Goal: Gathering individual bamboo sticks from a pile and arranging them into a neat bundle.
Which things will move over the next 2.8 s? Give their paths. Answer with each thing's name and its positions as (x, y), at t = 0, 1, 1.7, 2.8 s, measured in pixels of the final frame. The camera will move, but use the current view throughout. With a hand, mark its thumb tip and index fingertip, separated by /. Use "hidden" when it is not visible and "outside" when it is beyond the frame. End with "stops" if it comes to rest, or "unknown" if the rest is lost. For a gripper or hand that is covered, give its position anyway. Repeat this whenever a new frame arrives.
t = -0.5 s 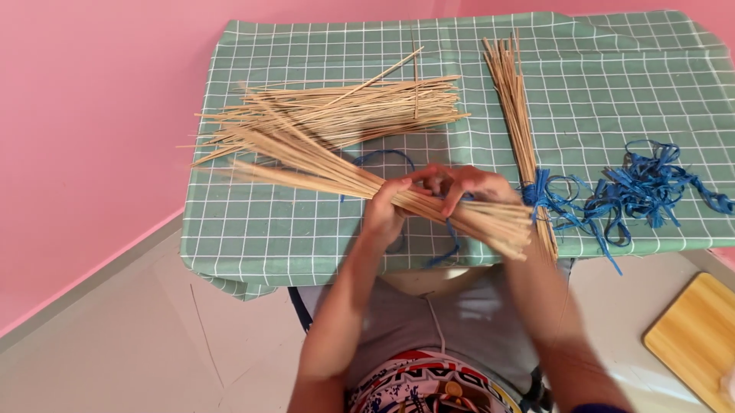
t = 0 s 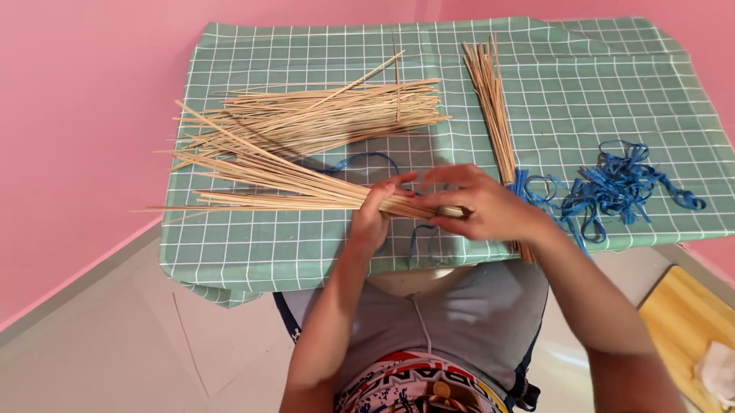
blue plastic ribbon strip: (423, 228) (445, 198) (459, 183) (448, 169)
left hand: (388, 188)/(408, 178) (391, 187)/(408, 193) (383, 193)/(405, 190) (368, 190)/(390, 190)
right hand: (431, 221)/(417, 205) (463, 205)/(455, 205) (484, 195)/(480, 187) (502, 146)/(501, 93)

